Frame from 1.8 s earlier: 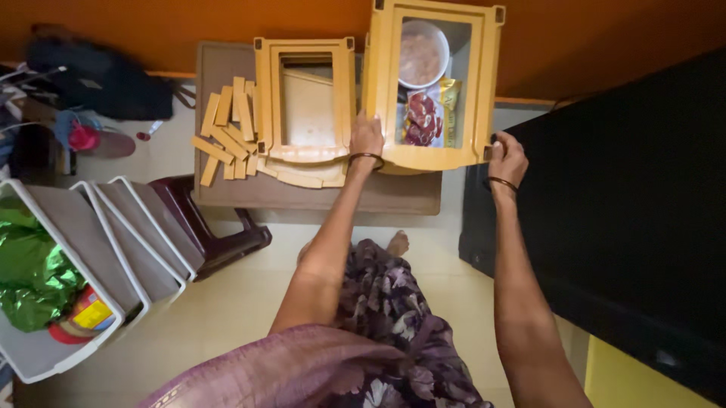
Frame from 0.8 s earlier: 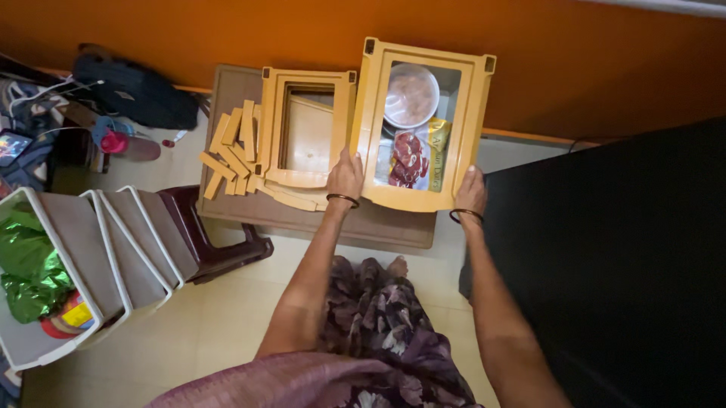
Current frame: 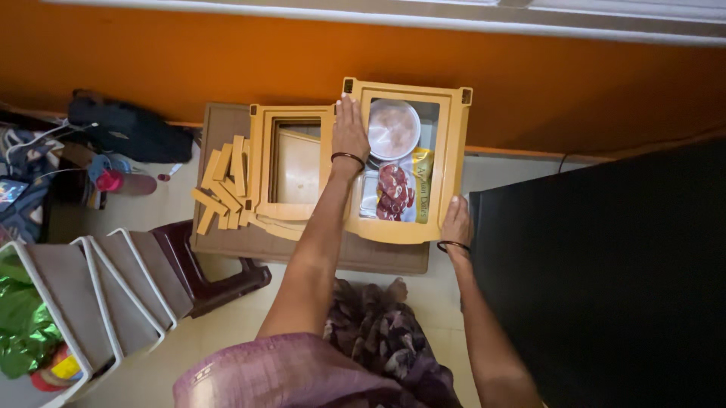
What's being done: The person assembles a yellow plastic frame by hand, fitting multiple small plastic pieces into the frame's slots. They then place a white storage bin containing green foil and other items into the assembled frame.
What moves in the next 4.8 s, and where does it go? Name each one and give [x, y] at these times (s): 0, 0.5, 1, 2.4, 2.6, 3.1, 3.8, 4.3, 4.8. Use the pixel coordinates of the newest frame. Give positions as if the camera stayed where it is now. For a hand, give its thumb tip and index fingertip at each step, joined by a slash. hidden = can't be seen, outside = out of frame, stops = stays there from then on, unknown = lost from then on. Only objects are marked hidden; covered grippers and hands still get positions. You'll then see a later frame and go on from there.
left hand: [359, 126]/[354, 100] [360, 128]/[353, 99] [359, 130]/[353, 101] [364, 173]/[350, 143] [365, 189]/[350, 161] [365, 190]/[353, 163] [365, 187]/[352, 160] [364, 186]/[351, 160] [382, 209]/[354, 167]
right hand: [455, 200]/[457, 195] [457, 178]/[471, 168] [434, 116]/[461, 85] [436, 203]/[457, 175] [438, 204]/[459, 177] [440, 205]/[462, 179] [442, 200]/[461, 175] [442, 199]/[457, 176] [441, 206]/[460, 182]

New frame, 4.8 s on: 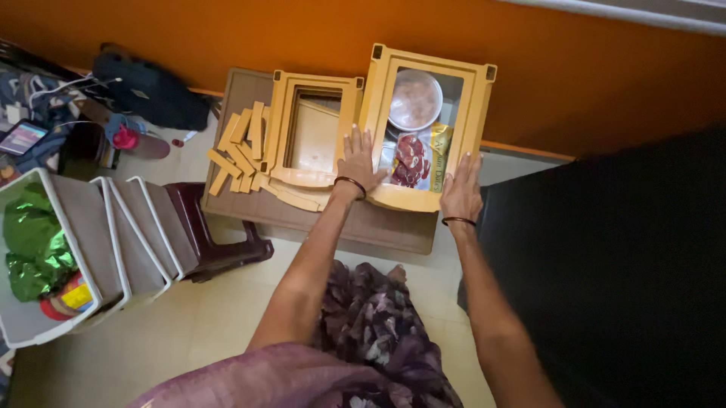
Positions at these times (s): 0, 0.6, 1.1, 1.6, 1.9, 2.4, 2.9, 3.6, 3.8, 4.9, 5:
left hand: [388, 174]/[365, 128] [392, 201]/[366, 139] [392, 203]/[366, 140] [391, 207]/[366, 142] [393, 207]/[365, 142] [393, 205]/[365, 141] [397, 208]/[369, 144] [391, 210]/[366, 146] [390, 209]/[367, 145] [329, 229]/[315, 189] [316, 233]/[299, 195]
right hand: [447, 176]/[469, 152] [429, 203]/[473, 152] [429, 203]/[472, 153] [454, 143]/[479, 109] [461, 127]/[482, 88] [463, 126]/[483, 90] [453, 175]/[478, 146] [453, 181]/[475, 154] [452, 181]/[475, 154] [406, 223]/[434, 201] [392, 226]/[417, 203]

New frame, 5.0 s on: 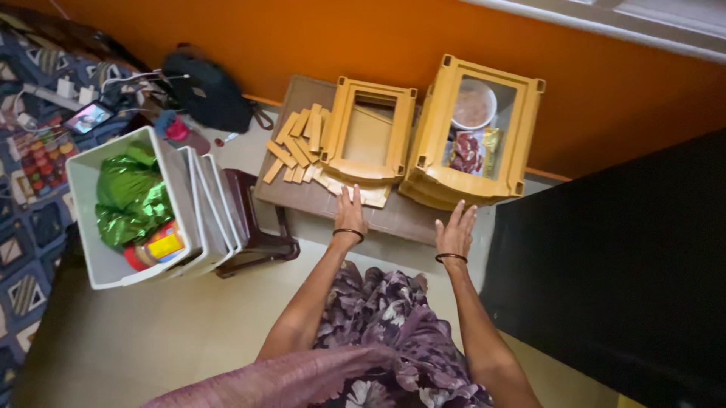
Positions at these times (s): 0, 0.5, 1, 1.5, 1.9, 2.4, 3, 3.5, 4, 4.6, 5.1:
yellow plastic post: [315, 128] [315, 128] [315, 128] [315, 128] [315, 128] [315, 128] [315, 128] [315, 128] [315, 128] [315, 128] [312, 144]
left hand: [364, 223]/[355, 185] [323, 239]/[299, 207] [289, 259]/[261, 233] [276, 267]/[249, 246] [289, 257]/[267, 234] [312, 249]/[295, 222] [333, 258]/[316, 232] [335, 247]/[317, 224] [324, 207]/[308, 190] [313, 178]/[308, 168] [315, 162]/[317, 158]
right hand: [437, 222]/[464, 201] [382, 224]/[399, 200] [344, 226]/[352, 202] [323, 233]/[329, 210] [332, 229]/[340, 207] [362, 235]/[372, 214] [374, 239]/[379, 221] [365, 231]/[367, 213] [342, 206]/[344, 192] [310, 155]/[310, 145] [312, 155]/[315, 145]

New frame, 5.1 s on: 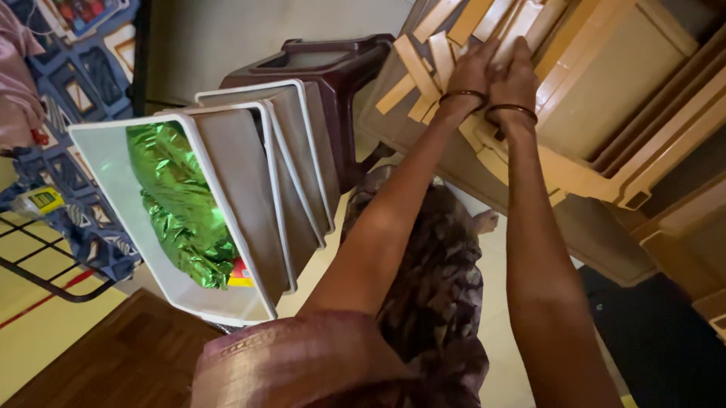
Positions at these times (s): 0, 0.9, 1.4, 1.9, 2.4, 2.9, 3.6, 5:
yellow plastic post: [516, 34] [514, 140] [608, 261] [713, 318] [723, 325] [724, 350] outside outside
left hand: [491, 56]/[497, 42] [502, 157]/[497, 131] [562, 252]/[581, 237] [635, 312]/[655, 281] [654, 304]/[683, 286] [667, 306]/[671, 287] [650, 245]/[668, 228] [649, 303]/[672, 226]
right hand: [503, 65]/[520, 38] [500, 158]/[527, 133] [596, 269]/[628, 243] [684, 332]/outside [699, 333]/outside outside outside outside

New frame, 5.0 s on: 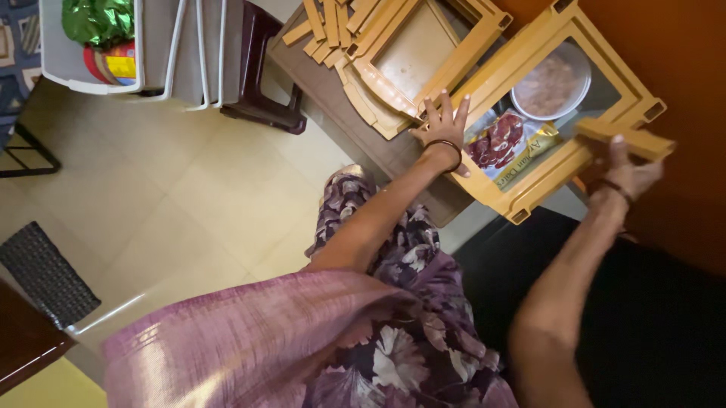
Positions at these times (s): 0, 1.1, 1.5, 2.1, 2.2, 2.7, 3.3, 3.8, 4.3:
yellow plastic post: [624, 139] [702, 124] [694, 120] [692, 124] [690, 122] [686, 130] [678, 134] [676, 132] [676, 121]
right hand: [620, 136]/[646, 131] [689, 127]/outside [676, 125]/[721, 115] [672, 133]/[710, 122] [669, 130]/[712, 119] [689, 131]/[709, 124] [669, 144]/[686, 139] [684, 147]/[696, 134] [676, 132]/[687, 120]

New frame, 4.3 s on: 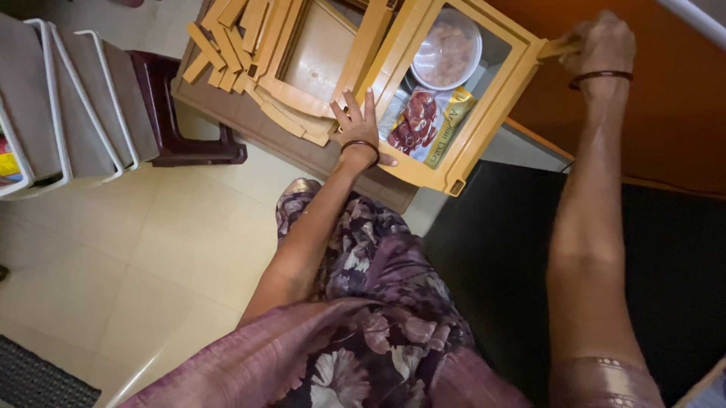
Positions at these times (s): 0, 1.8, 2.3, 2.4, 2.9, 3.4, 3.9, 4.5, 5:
left hand: [397, 166]/[367, 87] [401, 162]/[371, 86] [402, 163]/[370, 88] [402, 163]/[370, 88] [393, 156]/[373, 88] [289, 120]/[287, 107] [246, 80]/[246, 71] [262, 73]/[250, 54] [249, 61]/[244, 60]

